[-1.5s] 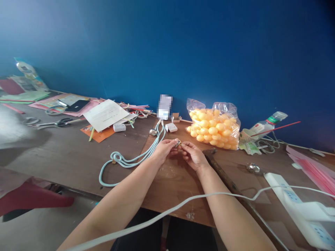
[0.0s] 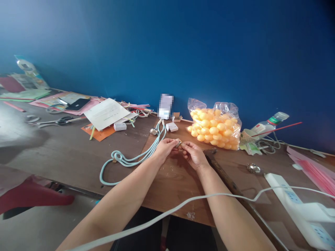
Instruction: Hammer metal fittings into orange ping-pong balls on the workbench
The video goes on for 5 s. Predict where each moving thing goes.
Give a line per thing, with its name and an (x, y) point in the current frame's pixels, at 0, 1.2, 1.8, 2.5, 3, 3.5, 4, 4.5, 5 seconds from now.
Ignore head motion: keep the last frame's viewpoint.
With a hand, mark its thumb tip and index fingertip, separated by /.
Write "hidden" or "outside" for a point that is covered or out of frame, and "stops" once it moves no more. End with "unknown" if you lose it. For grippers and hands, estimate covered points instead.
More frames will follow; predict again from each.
claw hammer with wooden handle: (230, 185) (230, 185) (230, 185) (230, 185) (230, 185) (230, 185) (225, 184) (201, 186) (201, 188)
right hand: (182, 144)/(183, 146) (183, 142)/(184, 145) (184, 141)/(184, 145) (182, 142)/(185, 146) (183, 142)/(185, 146) (204, 151)/(207, 151) (217, 171)/(218, 175) (195, 165)/(194, 169) (198, 168)/(194, 171)

